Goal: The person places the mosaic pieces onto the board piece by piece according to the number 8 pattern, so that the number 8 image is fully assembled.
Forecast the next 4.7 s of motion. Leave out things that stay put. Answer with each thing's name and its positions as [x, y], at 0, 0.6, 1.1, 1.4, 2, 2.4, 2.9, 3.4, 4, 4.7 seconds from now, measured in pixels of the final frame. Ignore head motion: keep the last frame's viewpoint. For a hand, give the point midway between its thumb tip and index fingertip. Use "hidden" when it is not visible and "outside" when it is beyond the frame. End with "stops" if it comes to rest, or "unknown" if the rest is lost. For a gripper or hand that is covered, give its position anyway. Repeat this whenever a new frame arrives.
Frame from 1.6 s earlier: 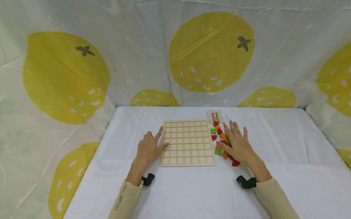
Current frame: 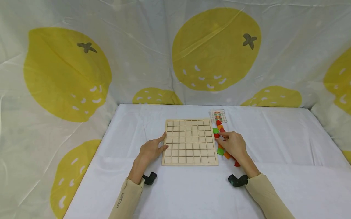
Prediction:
red quarter-circle mosaic piece: [217, 136] [218, 136] [219, 135] [218, 135] [203, 130] [197, 129] stops
right hand: [215, 137] [217, 136] [217, 136] [217, 136] [201, 131] [194, 130] [192, 129] [198, 128] [219, 132] [217, 130]

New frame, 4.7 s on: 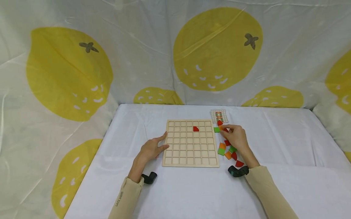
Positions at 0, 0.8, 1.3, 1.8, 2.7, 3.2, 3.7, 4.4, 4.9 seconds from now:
orange square mosaic piece: [222, 128] [222, 130] [223, 131] [223, 128] [196, 129] [192, 129] stops
right hand: [218, 130] [221, 131] [222, 132] [221, 130] [194, 129] [189, 129] [187, 128] [187, 127] [208, 129]

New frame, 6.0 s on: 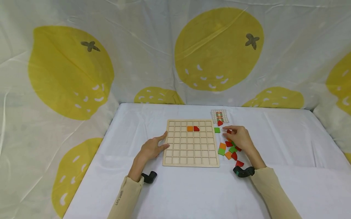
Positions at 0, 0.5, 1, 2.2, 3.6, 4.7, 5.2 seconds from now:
green square mosaic piece: [217, 130] [217, 130] [219, 132] [197, 134] stops
right hand: [220, 132] [216, 131] [218, 133] [195, 135] [198, 131] [226, 131] [224, 133]

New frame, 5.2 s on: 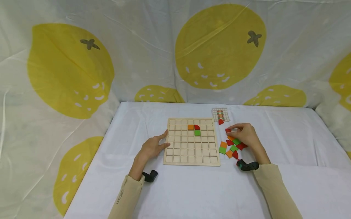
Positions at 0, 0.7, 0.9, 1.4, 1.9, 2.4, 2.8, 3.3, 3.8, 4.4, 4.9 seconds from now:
red quarter-circle mosaic piece: [228, 130] [226, 130] [226, 130] [225, 131] [224, 131] [224, 131] [225, 132] [224, 133] [213, 134] [199, 139] [198, 138]
right hand: [225, 132] [224, 131] [222, 131] [220, 132] [219, 132] [223, 131] [222, 132] [221, 134] [211, 135] [196, 139] [195, 139]

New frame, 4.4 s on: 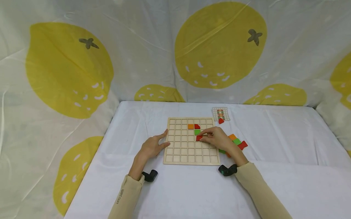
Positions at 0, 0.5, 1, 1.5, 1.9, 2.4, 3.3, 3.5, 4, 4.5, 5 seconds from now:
orange square mosaic piece: [232, 137] [232, 137] [232, 137] [232, 137] [232, 137] [232, 137] [228, 134] [227, 132] [227, 132] [209, 133] [196, 136]
right hand: [196, 139] [195, 138] [194, 138] [202, 134] [216, 132] [227, 136] [228, 135] [227, 134] [227, 133] [208, 134] [195, 137]

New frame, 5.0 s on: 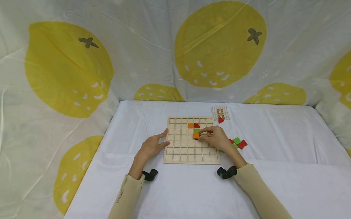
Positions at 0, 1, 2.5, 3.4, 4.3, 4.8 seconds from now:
red quarter-circle mosaic piece: [221, 120] [221, 120] [221, 121] [218, 126] [198, 127] [186, 126]
right hand: [195, 136] [189, 138] [217, 122] [215, 125] [196, 128] [183, 126]

